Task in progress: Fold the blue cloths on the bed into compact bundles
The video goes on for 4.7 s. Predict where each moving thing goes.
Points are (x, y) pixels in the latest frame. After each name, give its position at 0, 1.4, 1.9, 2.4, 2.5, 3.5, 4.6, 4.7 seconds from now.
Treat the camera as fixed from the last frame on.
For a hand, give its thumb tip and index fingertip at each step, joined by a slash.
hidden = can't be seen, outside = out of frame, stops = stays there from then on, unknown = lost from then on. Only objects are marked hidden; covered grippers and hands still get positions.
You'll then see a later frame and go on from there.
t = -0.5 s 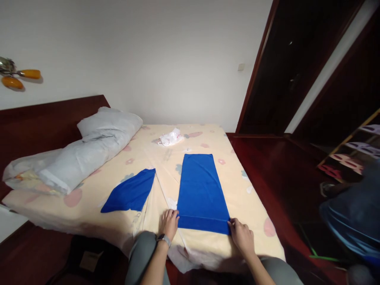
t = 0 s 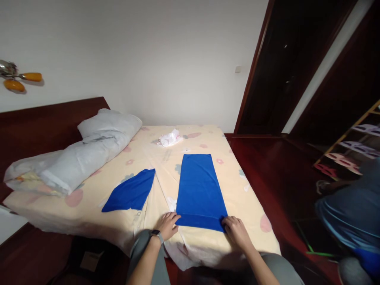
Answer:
left hand: (176, 226)/(182, 217) (176, 217)/(177, 217) (176, 217)/(176, 216) (186, 223)/(190, 215) (191, 229)/(195, 217) (179, 204)/(178, 204) (178, 207)/(178, 203) (179, 208)/(180, 204)
right hand: (227, 224)/(223, 224) (229, 220)/(227, 218) (229, 220)/(226, 215) (225, 223)/(222, 215) (219, 229)/(215, 218) (227, 209)/(226, 212) (224, 209)/(225, 205) (223, 211)/(223, 205)

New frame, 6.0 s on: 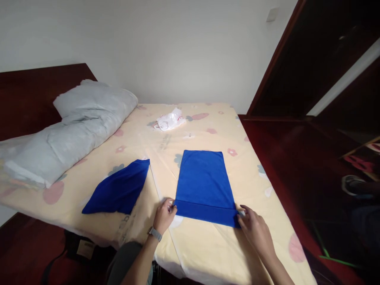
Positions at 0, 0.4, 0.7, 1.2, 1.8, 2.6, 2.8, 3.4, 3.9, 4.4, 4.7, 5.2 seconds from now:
blue cloth: (205, 188) (206, 186) (205, 180) (205, 178) (205, 185) (206, 188) (206, 190) (205, 187) (205, 192) (206, 192) (206, 192) (209, 202)
left hand: (175, 205)/(175, 201) (175, 214)/(183, 204) (177, 201)/(179, 195) (177, 193)/(176, 188) (180, 203)/(183, 196) (176, 194)/(176, 189) (177, 195)/(178, 193) (176, 199)/(180, 193) (178, 194)/(177, 196) (178, 193)/(176, 196) (178, 195)/(176, 196) (178, 202)/(175, 203)
right hand: (240, 216)/(240, 207) (237, 224)/(230, 211) (237, 208)/(234, 204) (235, 202)/(234, 199) (233, 214)/(231, 204) (235, 204)/(233, 203) (235, 206)/(234, 201) (234, 209)/(232, 201) (236, 204)/(234, 204) (234, 202)/(234, 204) (233, 201)/(234, 202) (236, 209)/(237, 207)

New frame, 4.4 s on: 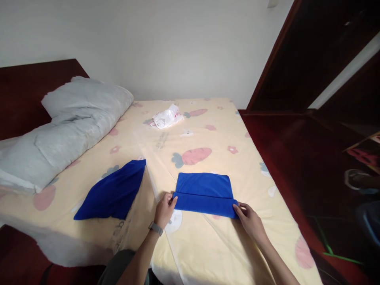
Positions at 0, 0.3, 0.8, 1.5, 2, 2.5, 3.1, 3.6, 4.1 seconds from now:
blue cloth: (205, 194) (205, 194) (208, 205) (208, 197) (209, 204) (209, 204) (205, 211) (206, 210) (205, 195)
left hand: (175, 197)/(173, 199) (176, 198)/(173, 199) (176, 206)/(172, 207) (177, 201)/(179, 198) (179, 198)/(176, 204) (179, 197)/(175, 198) (178, 201)/(175, 196) (175, 211)/(180, 201) (182, 194)/(179, 194)
right hand: (235, 204)/(235, 206) (234, 204)/(235, 204) (238, 213)/(238, 210) (240, 212)/(237, 205) (240, 208)/(240, 207) (237, 206)/(241, 201) (233, 211)/(236, 209) (236, 223)/(231, 206) (231, 201)/(233, 198)

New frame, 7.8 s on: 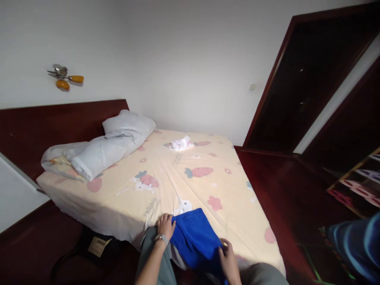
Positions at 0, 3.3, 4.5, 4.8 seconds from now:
blue cloth with white tag: (197, 241) (209, 200) (209, 196) (209, 196)
left hand: (173, 219)/(174, 216) (185, 221)/(185, 222) (185, 214)/(183, 216) (185, 213)/(183, 218)
right hand: (218, 246)/(213, 238) (235, 240)/(232, 240) (232, 226)/(234, 230) (231, 224)/(234, 232)

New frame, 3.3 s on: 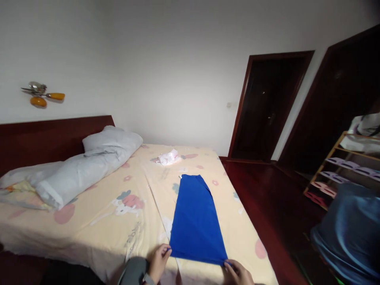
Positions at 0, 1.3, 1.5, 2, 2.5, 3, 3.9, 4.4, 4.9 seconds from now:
left hand: (172, 248)/(173, 249) (173, 239)/(170, 242) (173, 238)/(171, 244) (171, 252)/(173, 249) (172, 255)/(177, 248) (173, 239)/(173, 240) (172, 243)/(170, 245) (171, 245)/(169, 250) (170, 266)/(177, 251)
right hand: (227, 263)/(224, 264) (223, 247)/(226, 251) (222, 244)/(226, 253) (228, 258)/(229, 258) (227, 260)/(223, 255) (224, 242)/(222, 243) (226, 250)/(227, 254) (226, 252)/(229, 260) (232, 278)/(222, 257)

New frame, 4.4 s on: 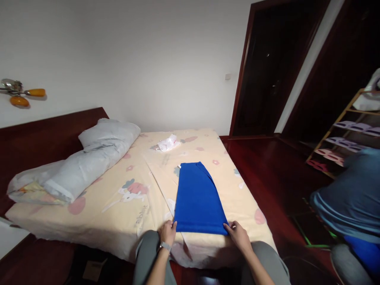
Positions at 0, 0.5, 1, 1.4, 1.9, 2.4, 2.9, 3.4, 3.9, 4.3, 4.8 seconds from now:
left hand: (175, 222)/(174, 227) (176, 239)/(182, 227) (176, 215)/(177, 217) (178, 213)/(176, 220) (179, 215)/(175, 222) (178, 231)/(178, 224) (179, 214)/(179, 216) (180, 212)/(178, 220) (181, 207)/(176, 213) (180, 217)/(180, 213) (179, 210)/(180, 210)
right hand: (226, 223)/(229, 229) (232, 244)/(222, 227) (226, 218)/(225, 221) (223, 213)/(226, 217) (223, 214)/(225, 221) (228, 229)/(229, 226) (226, 216)/(225, 216) (224, 212)/(225, 215) (223, 210)/(226, 214) (225, 218)/(225, 215) (223, 209)/(222, 208)

